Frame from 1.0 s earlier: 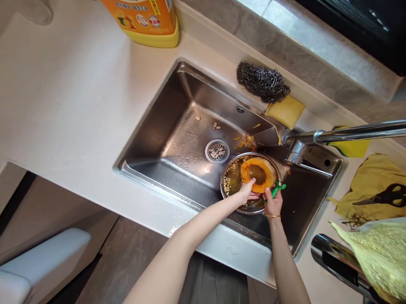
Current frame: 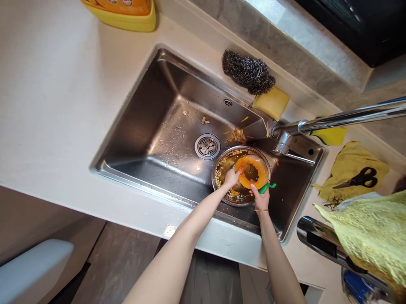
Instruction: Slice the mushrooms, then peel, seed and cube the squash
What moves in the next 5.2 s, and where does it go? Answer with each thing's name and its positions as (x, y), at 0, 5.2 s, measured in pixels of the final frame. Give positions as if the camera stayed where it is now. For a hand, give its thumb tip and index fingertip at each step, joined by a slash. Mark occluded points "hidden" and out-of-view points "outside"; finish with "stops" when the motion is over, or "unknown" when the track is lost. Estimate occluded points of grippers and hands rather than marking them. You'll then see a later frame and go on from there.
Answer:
orange squash ring: (251, 171) (218, 194)
left hand: (244, 170)/(242, 173) (221, 188)/(227, 190)

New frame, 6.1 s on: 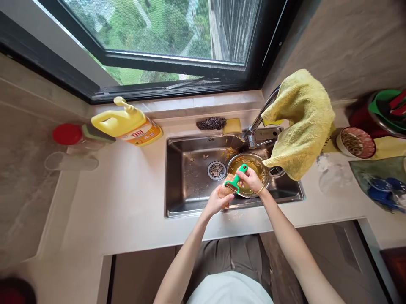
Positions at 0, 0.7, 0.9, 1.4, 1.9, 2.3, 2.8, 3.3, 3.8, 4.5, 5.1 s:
orange squash ring: (226, 188) (223, 186) (224, 187) (226, 191) (223, 191) (219, 184) (217, 195) (206, 186) (211, 189) (210, 185) (209, 190)
green vegetable peeler: (237, 179) (240, 175) (238, 175) (235, 180) (239, 170) (239, 165) (219, 177) (225, 161) (221, 179) (229, 166) (219, 176)
left hand: (235, 195)/(230, 191) (231, 193)/(226, 190) (232, 195)/(227, 190) (235, 197)/(231, 193) (228, 196)/(226, 192) (226, 193)/(224, 188) (224, 200)/(220, 196) (213, 195)/(210, 190) (218, 196)/(216, 189) (216, 195)/(214, 190) (215, 205)/(213, 198)
right hand: (237, 172)/(238, 174) (236, 171)/(240, 168) (239, 169)/(241, 170) (233, 175)/(234, 176) (236, 165)/(238, 169) (240, 155)/(238, 160) (218, 163)/(218, 167) (222, 155)/(225, 156) (223, 158)/(225, 165) (233, 151)/(233, 156) (224, 153)/(226, 160)

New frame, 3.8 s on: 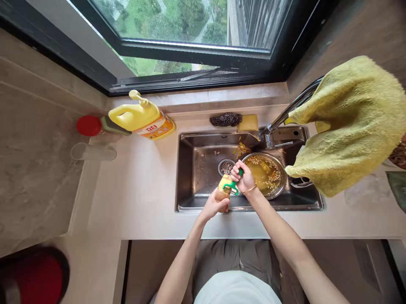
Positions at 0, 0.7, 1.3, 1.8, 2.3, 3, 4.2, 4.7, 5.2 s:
green vegetable peeler: (235, 182) (244, 168) (232, 177) (230, 182) (242, 171) hidden (240, 175) (231, 185) (242, 167)
left hand: (231, 199)/(228, 191) (229, 199)/(226, 192) (228, 209)/(225, 200) (230, 205)/(228, 198) (231, 215)/(230, 204) (229, 214)/(229, 202) (234, 210)/(234, 206) (235, 205)/(235, 201) (228, 211)/(231, 200)
right hand: (239, 160)/(240, 168) (249, 152)/(249, 157) (239, 153)/(240, 161) (237, 155)/(239, 164) (249, 149)/(251, 157) unknown

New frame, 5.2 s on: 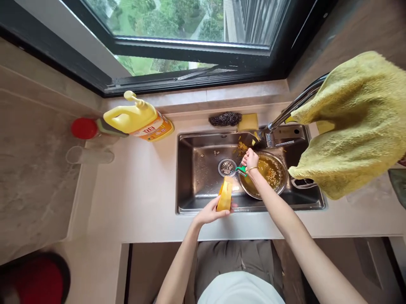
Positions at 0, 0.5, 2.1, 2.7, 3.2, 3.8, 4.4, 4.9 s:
orange squash ring: (225, 195) (228, 199) (232, 198) (233, 199) (240, 195) (238, 203) stops
green vegetable peeler: (242, 169) (233, 183) (238, 187) (241, 188) (243, 189) (246, 191) (319, 194) (257, 195)
left hand: (230, 214)/(232, 203) (234, 207)/(236, 206) (237, 202)/(236, 200) (240, 203)/(236, 200) (242, 203)/(241, 205) (244, 204)/(241, 206) unknown
right hand: (248, 145)/(250, 154) (238, 155)/(240, 163) (244, 160)/(244, 169) (249, 160)/(247, 170) unknown

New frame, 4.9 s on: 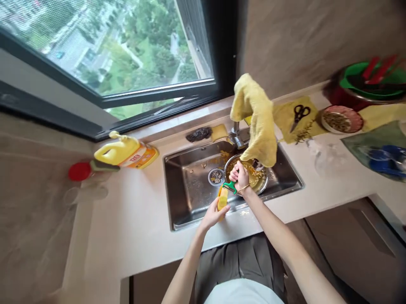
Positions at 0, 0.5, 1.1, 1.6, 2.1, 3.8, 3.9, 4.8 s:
orange squash ring: (223, 198) (215, 199) (215, 197) (215, 197) (213, 195) (218, 197) (216, 190) (221, 194)
green vegetable peeler: (231, 186) (224, 187) (217, 188) (216, 187) (231, 177) (236, 175) (234, 175) (229, 177)
left hand: (231, 205)/(228, 203) (221, 208)/(218, 209) (225, 207)/(219, 204) (225, 205)/(219, 203) (209, 201)/(218, 204) (226, 208)/(224, 207) (222, 200)/(223, 198) (225, 203)/(228, 199)

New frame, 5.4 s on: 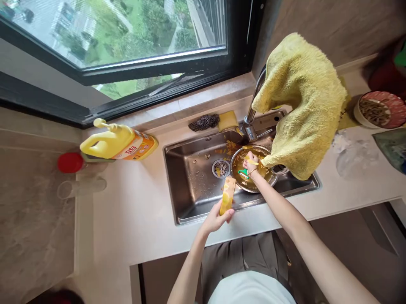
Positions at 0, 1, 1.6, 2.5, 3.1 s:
green vegetable peeler: hidden (229, 186) (237, 177) (227, 188) (238, 176)
left hand: (234, 210)/(234, 206) (235, 202)/(229, 203) (227, 199)/(227, 201) (228, 206)/(228, 205) (230, 198)/(233, 204)

